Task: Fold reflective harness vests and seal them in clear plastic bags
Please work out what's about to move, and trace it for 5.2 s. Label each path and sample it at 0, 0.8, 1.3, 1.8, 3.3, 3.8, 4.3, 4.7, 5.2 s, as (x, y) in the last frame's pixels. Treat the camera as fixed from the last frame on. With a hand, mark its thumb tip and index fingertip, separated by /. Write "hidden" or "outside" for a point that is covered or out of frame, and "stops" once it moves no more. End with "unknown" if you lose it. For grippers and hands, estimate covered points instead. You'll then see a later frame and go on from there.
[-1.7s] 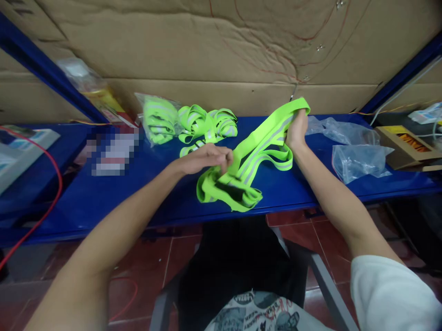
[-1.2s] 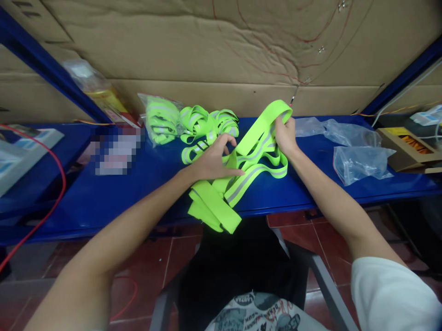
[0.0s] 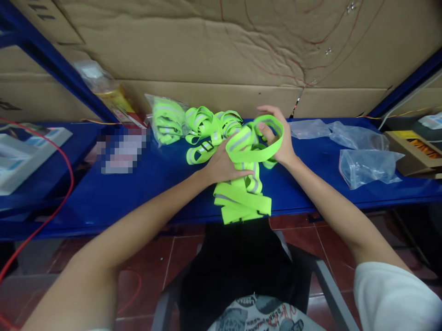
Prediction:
neon green reflective harness vest: (246, 170) (243, 167) (242, 164) (248, 159) (245, 136) (242, 137) (239, 147) (246, 152) (249, 165)
left hand: (256, 174)/(252, 149) (250, 163)/(246, 139) (243, 145)/(237, 141) (243, 193)/(243, 167) unknown
right hand: (257, 124)/(254, 109) (242, 145)/(247, 126) (250, 134)/(259, 129) (255, 157)/(251, 147) (260, 130)/(265, 110) (294, 104)/(277, 120) (267, 134)/(266, 136) (266, 136)/(251, 150) (247, 150)/(246, 148)

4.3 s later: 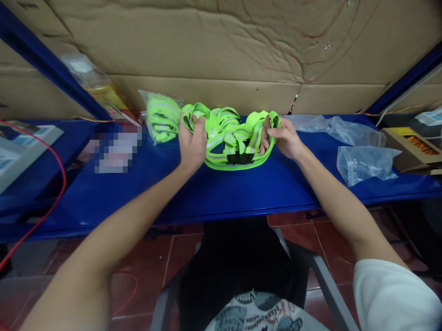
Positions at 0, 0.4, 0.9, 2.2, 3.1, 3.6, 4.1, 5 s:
neon green reflective harness vest: (236, 144) (244, 149) (247, 163) (259, 158) (261, 158) (238, 182) (244, 179) (259, 175)
right hand: (264, 130)/(264, 133) (264, 133)/(249, 148) (244, 148)/(244, 145) (257, 146)/(272, 154) (264, 160)/(274, 163) (258, 147)/(247, 147) (271, 155)/(272, 140) (280, 137)/(285, 134)

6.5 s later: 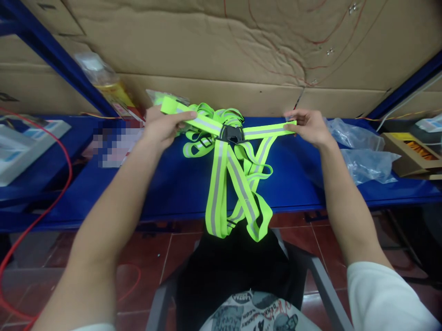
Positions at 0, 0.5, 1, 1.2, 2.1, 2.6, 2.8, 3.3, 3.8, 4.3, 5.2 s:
neon green reflective harness vest: (238, 167) (236, 167) (234, 170) (232, 171) (239, 175) (246, 180) (247, 179) (244, 182) stops
right hand: (281, 131)/(283, 118) (287, 110)/(287, 113) (291, 107)/(285, 119) (279, 126)/(278, 119) (270, 117)/(267, 111) (266, 118)/(262, 122) (262, 121)/(260, 127) (249, 138)/(249, 146) (249, 145)/(246, 147) (249, 141)/(248, 147) (252, 139)/(248, 144)

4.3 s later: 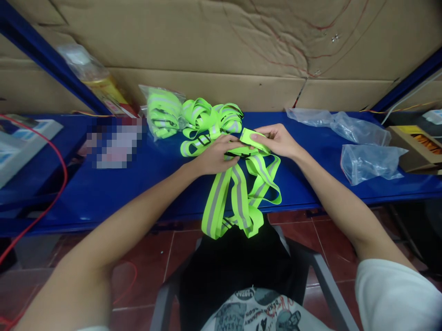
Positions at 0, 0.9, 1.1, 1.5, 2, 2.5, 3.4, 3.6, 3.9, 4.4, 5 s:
left hand: (238, 158)/(247, 149) (237, 159)/(237, 144) (237, 158)/(236, 146) (242, 160)/(247, 132) (247, 154)/(249, 133) (239, 152)/(239, 136) (238, 157)/(239, 143) (239, 158)/(240, 142) (241, 151)/(236, 144) (235, 151)/(236, 143) (233, 145)/(237, 144)
right hand: (249, 138)/(248, 144) (252, 136)/(248, 141) (250, 138)/(247, 142) (248, 142)/(247, 145) (247, 143)/(247, 146) (253, 130)/(253, 139) (255, 161)/(257, 154) (254, 157)/(256, 152) (253, 155)/(255, 149) (249, 149)/(250, 140) (252, 145)/(250, 138)

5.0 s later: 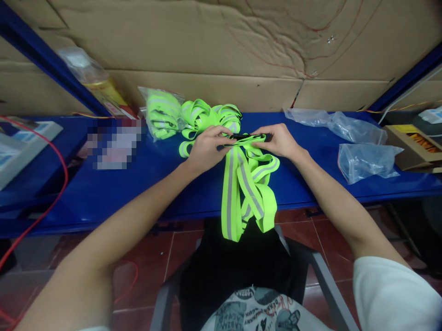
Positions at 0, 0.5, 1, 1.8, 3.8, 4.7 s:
neon green reflective harness vest: (249, 180) (248, 182) (245, 182) (251, 176) (254, 163) (248, 163)
left hand: (232, 144)/(237, 144) (231, 152)/(236, 151) (236, 154)/(236, 153) (252, 205)/(248, 212) (253, 167)/(242, 150) (241, 169)/(241, 176)
right hand: (251, 145)/(249, 138) (250, 149)/(253, 148) (250, 149)/(245, 140) (252, 144)/(246, 135) unknown

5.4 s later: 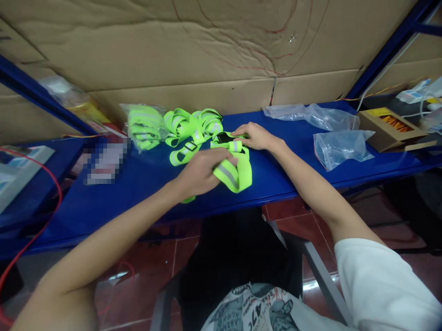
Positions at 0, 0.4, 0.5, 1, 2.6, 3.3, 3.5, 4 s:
neon green reflective harness vest: (228, 165) (220, 141) (220, 146) (224, 152) (231, 155) (229, 160) (228, 158) (216, 164)
left hand: (235, 158)/(233, 163) (195, 101)/(200, 120) unknown

